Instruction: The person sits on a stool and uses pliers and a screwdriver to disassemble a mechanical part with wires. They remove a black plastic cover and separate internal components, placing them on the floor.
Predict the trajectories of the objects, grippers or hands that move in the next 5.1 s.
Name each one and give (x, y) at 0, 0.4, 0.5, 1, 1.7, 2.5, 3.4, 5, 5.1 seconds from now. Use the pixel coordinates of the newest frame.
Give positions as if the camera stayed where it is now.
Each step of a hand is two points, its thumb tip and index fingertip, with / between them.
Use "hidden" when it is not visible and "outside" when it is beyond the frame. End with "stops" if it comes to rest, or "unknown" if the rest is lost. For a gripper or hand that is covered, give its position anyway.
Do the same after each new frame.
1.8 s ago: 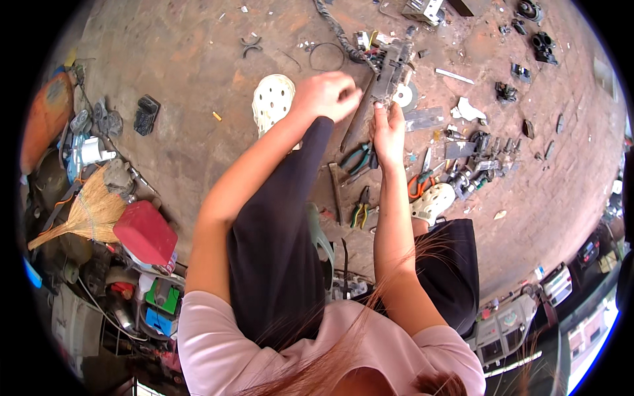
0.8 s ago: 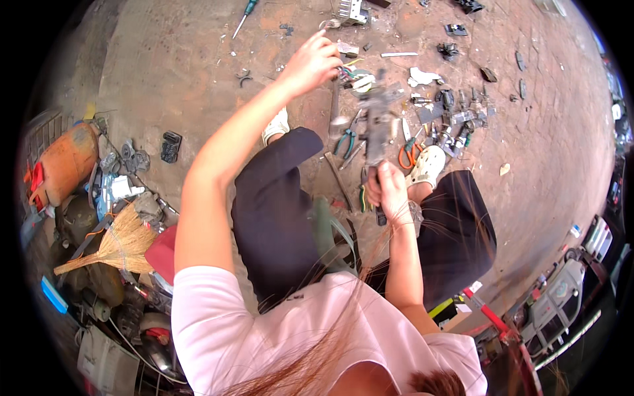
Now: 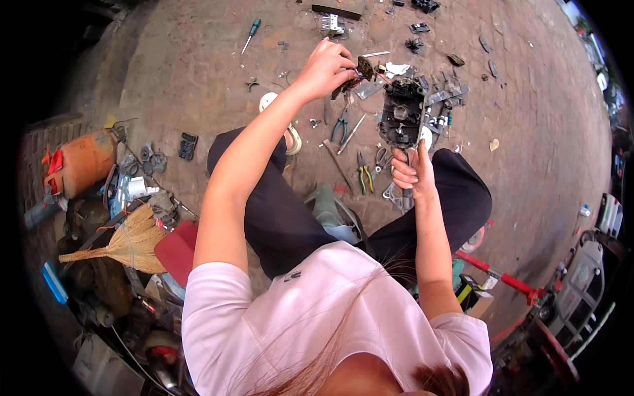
dark mechanical switch assembly with lever and wires: (402, 113) (402, 115) (393, 118) (383, 119) (373, 129) (336, 117) (343, 131) (345, 100) (344, 109)
pliers with green and yellow handles: (364, 172) (364, 172) (364, 172) (364, 172) (364, 172) (364, 172) (362, 172) (387, 153) (381, 156)
left hand: (351, 74)/(351, 68) (353, 79)/(354, 72) (348, 81)/(349, 74) (344, 90)/(347, 85) (342, 64)/(344, 55) (317, 87)/(302, 76) (318, 145)/(313, 154) (316, 109)/(309, 103) (313, 114)/(307, 107)
right hand: (423, 136)/(403, 159) (392, 150)/(403, 157) (391, 150)/(410, 156) (385, 154)/(410, 164) (376, 163)/(399, 170) (346, 143)/(350, 150) (354, 181)/(365, 181) (390, 165)/(376, 161) (383, 169)/(370, 165)

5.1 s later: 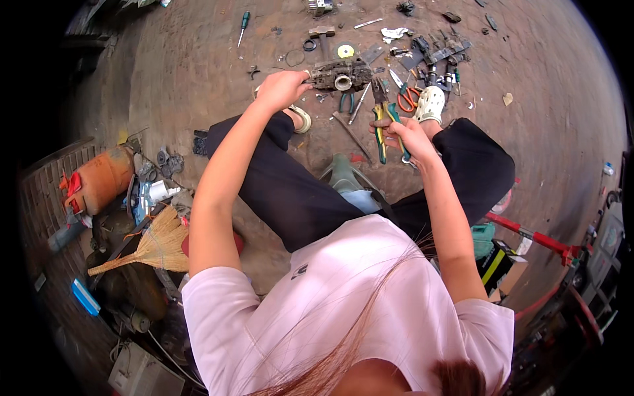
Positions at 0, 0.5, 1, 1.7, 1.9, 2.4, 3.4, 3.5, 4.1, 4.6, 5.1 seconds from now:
dark mechanical switch assembly with lever and wires: (341, 76) (322, 69) (298, 54) (295, 65) (277, 63) (268, 61) (277, 68) (279, 71) (291, 67) (312, 64) (308, 59)
pliers with green and yellow handles: (385, 115) (359, 111) (338, 93) (348, 89) (341, 99) (326, 89) (339, 92) (343, 95) (340, 96) (351, 93) (351, 95)
left hand: (311, 86)/(304, 81) (289, 79)/(283, 76) (270, 75)/(264, 71) (264, 86)/(254, 87) (255, 85)/(242, 91) (253, 90)/(244, 97) (258, 94)/(246, 99) (258, 95)/(245, 99) (269, 91)/(258, 98) (293, 89)/(281, 99) (288, 79)/(273, 85)
right hand: (391, 128)/(377, 127) (364, 125)/(351, 122) (344, 106)/(331, 102) (346, 102)/(336, 94) (339, 115)/(326, 107) (318, 107)/(305, 100) (341, 104)/(322, 100) (343, 107)/(325, 101) (337, 118)/(334, 115) (352, 116)/(355, 102) (350, 115)/(339, 104)

